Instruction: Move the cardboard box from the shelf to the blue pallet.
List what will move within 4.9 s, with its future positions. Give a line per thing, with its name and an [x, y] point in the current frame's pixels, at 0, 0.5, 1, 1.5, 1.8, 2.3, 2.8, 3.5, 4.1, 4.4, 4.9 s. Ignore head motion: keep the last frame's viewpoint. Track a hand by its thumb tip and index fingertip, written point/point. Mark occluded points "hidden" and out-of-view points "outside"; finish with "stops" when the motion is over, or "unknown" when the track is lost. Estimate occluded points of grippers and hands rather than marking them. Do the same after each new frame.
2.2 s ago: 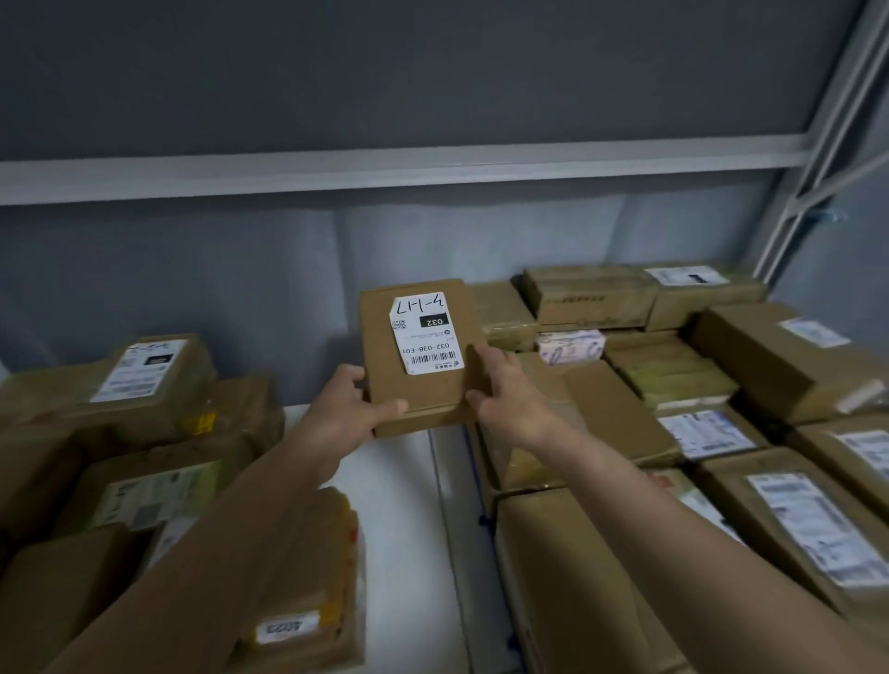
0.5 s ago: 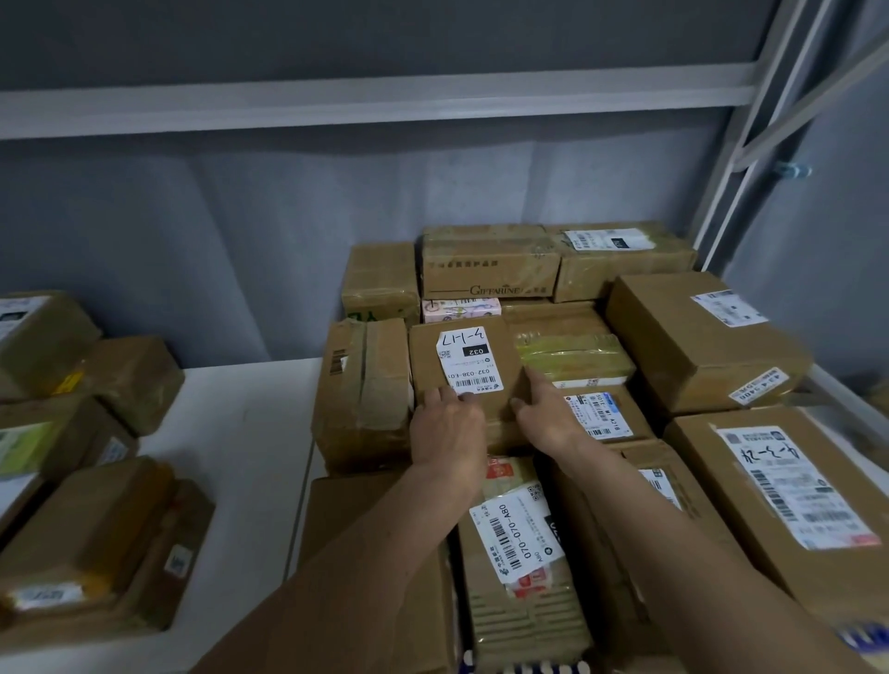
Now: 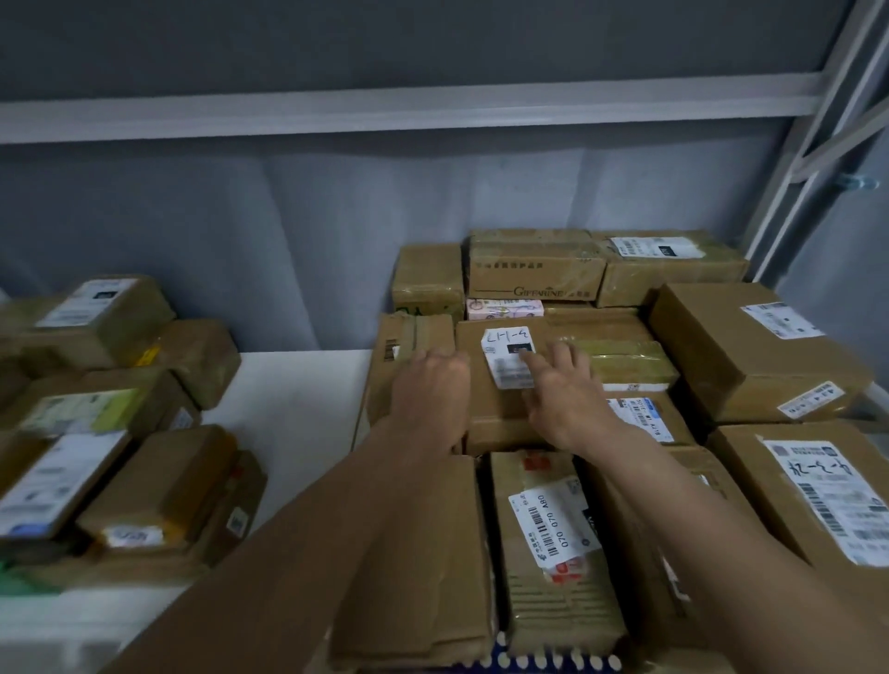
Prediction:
tall cardboard box with 220 label marked 3-2-2: [97, 320] [97, 320] [97, 320] [97, 320] [97, 320] [97, 320] [97, 320] [113, 281] [183, 299] [237, 300] [325, 340]
left hand: [461, 381]/[463, 359] [225, 434]/[217, 407] [32, 522]/[34, 486] outside outside outside outside [16, 300]/[54, 280] [114, 322]/[140, 304] [178, 336]/[198, 307] [293, 356]/[275, 339]
right hand: [527, 394]/[524, 343] [317, 412]/[322, 351] [148, 474]/[151, 404] outside/[0, 404] outside outside [20, 334]/[62, 290] [56, 304]/[108, 282] [127, 319]/[183, 285] [181, 325]/[245, 289] [325, 349]/[368, 344]

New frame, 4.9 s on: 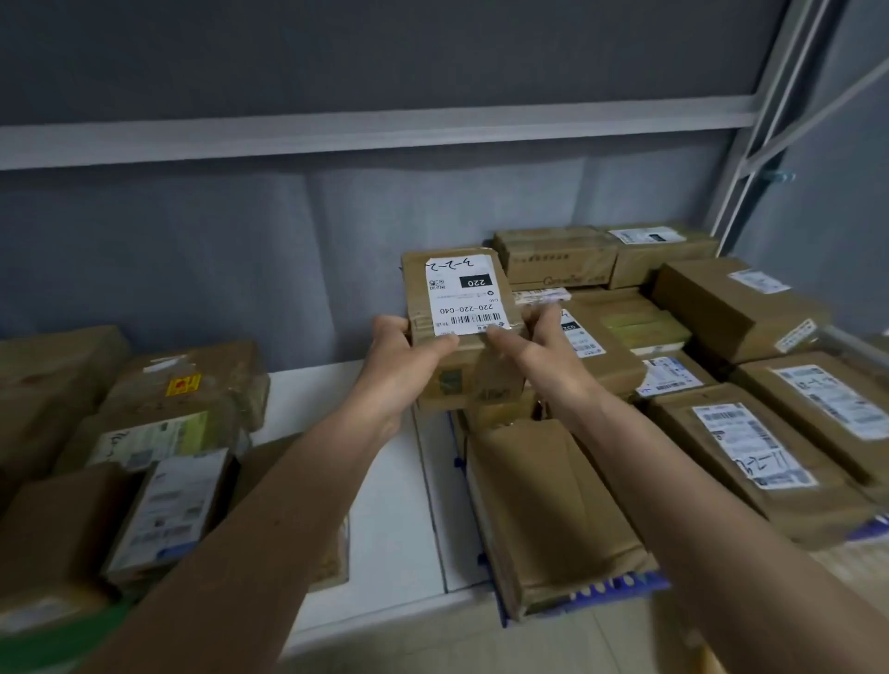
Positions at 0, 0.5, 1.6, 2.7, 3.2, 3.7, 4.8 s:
tall cardboard box with 220 label marked 3-2-2: [463, 322] [547, 410] [557, 460] [566, 460] stops
cardboard box with yellow and red sticker: [187, 382] [187, 382] [187, 382] [187, 382] [187, 382] [187, 382] [271, 348]
left hand: [457, 334]/[426, 325] [539, 393]/[502, 394] [561, 448]/[491, 428] [269, 510]/[247, 473] [118, 474]/[92, 462] [145, 372]/[132, 364] [203, 331]/[190, 332]
right hand: [487, 325]/[512, 319] [585, 377]/[602, 392] [587, 419]/[594, 439] [327, 492]/[304, 420] [187, 477]/[191, 420] [188, 377]/[221, 367] [292, 341]/[302, 334]

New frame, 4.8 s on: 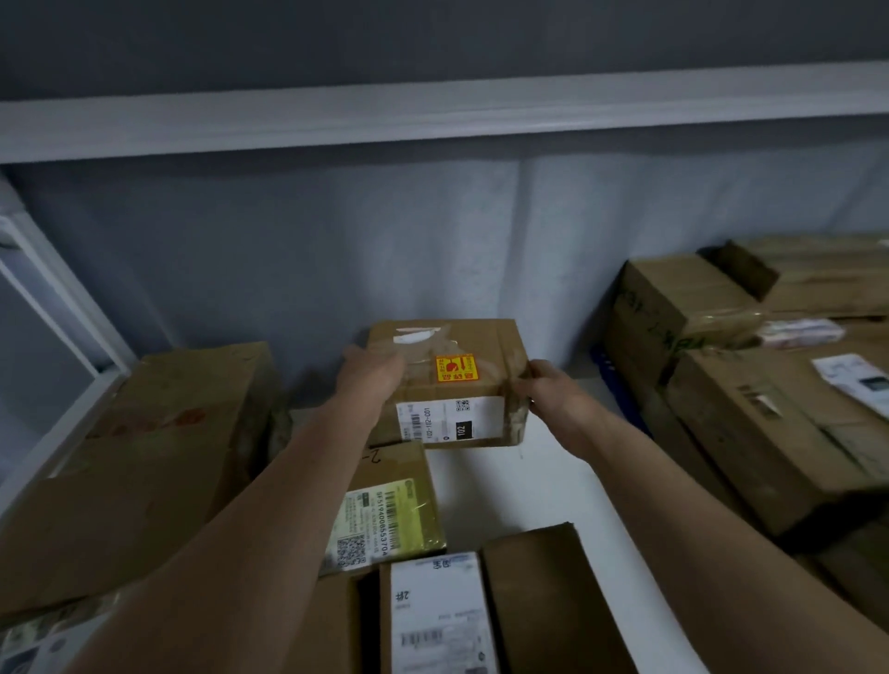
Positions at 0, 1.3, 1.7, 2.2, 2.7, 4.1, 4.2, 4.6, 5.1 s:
cardboard box with yellow and red sticker: [447, 379] [751, 303] [874, 306] outside outside outside outside stops
left hand: [390, 364]/[363, 360] [836, 288]/[777, 282] outside outside outside outside outside outside [799, 466]/[743, 402]
right hand: [508, 387]/[508, 372] outside outside outside outside outside outside outside outside/[887, 391]

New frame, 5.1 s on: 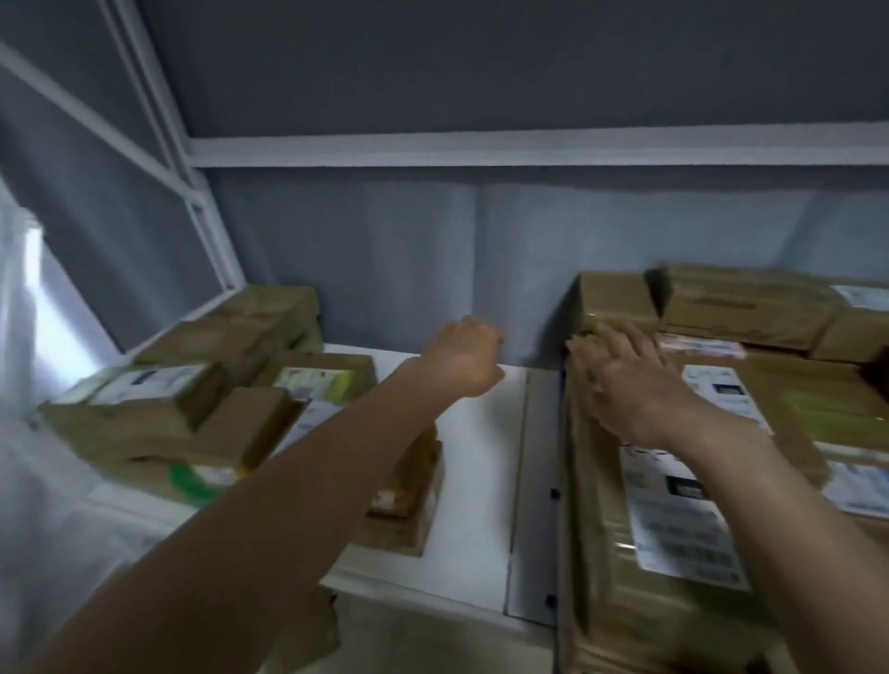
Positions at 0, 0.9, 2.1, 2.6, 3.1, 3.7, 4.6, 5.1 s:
cardboard box with red-printed tape: [271, 306] [271, 306] [259, 310] [288, 291] [373, 283] [493, 284] [752, 330] [799, 395]
left hand: [502, 363]/[500, 330] [236, 346]/[235, 343] [217, 312]/[215, 318] [245, 288]/[246, 300] [328, 284]/[335, 289] [442, 292]/[450, 293] [688, 338]/[678, 336] [746, 392]/[708, 378]
right hand: [592, 386]/[568, 329] [296, 378]/[292, 335] [267, 317]/[265, 324] [298, 299]/[295, 293] [388, 303]/[389, 285] [515, 308]/[524, 286] [854, 369]/[858, 333] outside

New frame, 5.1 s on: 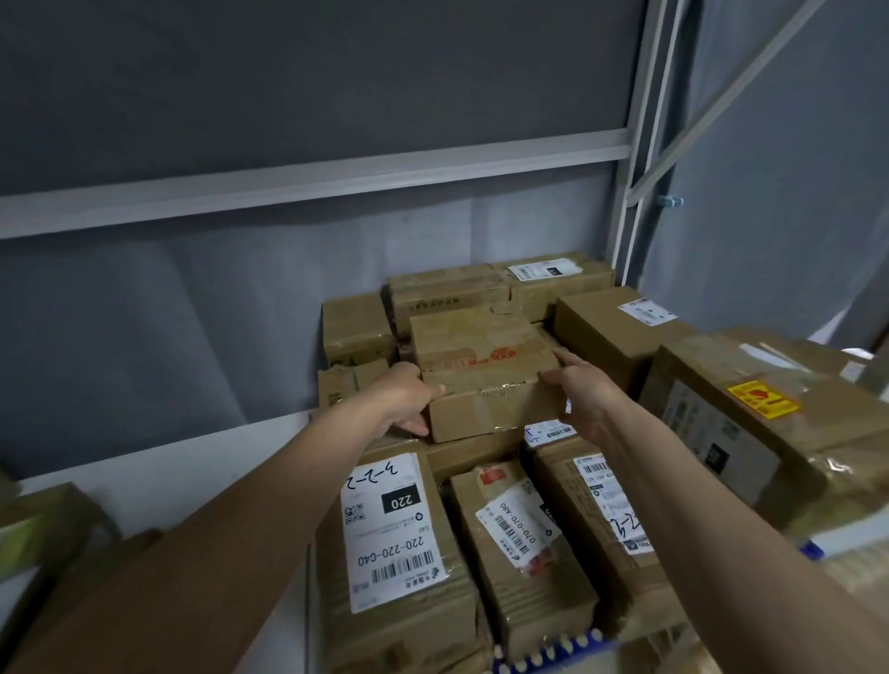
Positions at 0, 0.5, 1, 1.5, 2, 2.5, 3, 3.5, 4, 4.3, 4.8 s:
cardboard box with red-printed tape: [485, 370] [548, 333] [537, 348] [531, 354] [530, 351] [540, 344] stops
left hand: [442, 384]/[423, 378] [515, 366]/[503, 364] [519, 352]/[494, 357] [539, 380]/[517, 365] [545, 384]/[512, 367] [484, 363]/[472, 354] [322, 399]/[325, 384] [74, 484]/[61, 462] outside outside outside
right hand: [545, 378]/[542, 352] [599, 330]/[607, 301] [602, 341]/[604, 323] [588, 353]/[588, 347] [582, 359]/[580, 347] [532, 361]/[515, 349] [405, 374]/[377, 343] [167, 440]/[153, 397] outside outside outside

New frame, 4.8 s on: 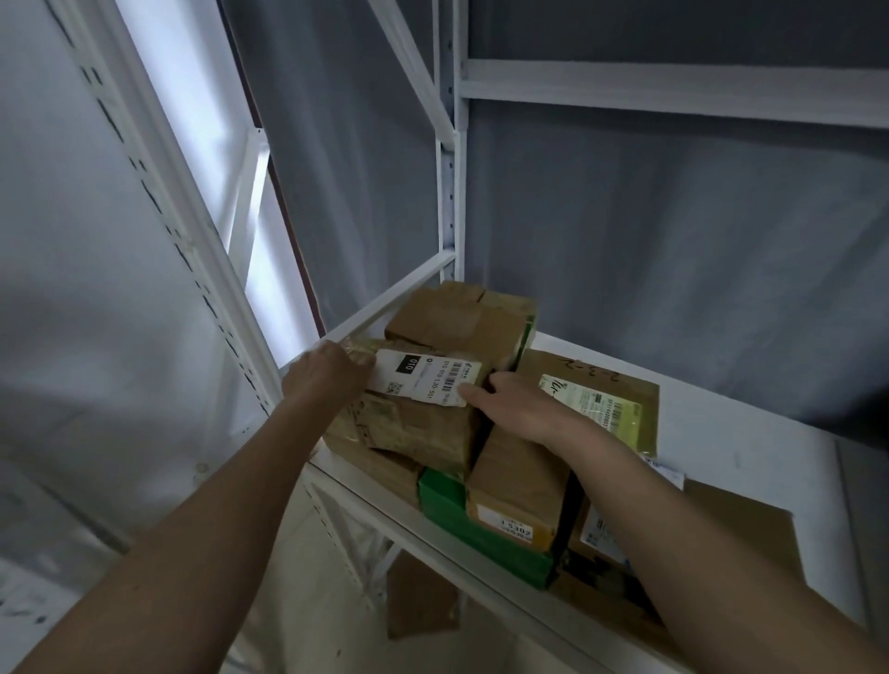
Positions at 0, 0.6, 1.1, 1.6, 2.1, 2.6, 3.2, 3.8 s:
long taped cardboard box with 010 label: [400, 400] [425, 351] [710, 375] outside outside hidden hidden hidden
left hand: [371, 347]/[338, 357] [331, 291]/[321, 331] [625, 303]/[607, 335] outside outside unknown
right hand: [455, 382]/[473, 404] [502, 330]/[490, 331] [883, 383]/[881, 371] outside unknown

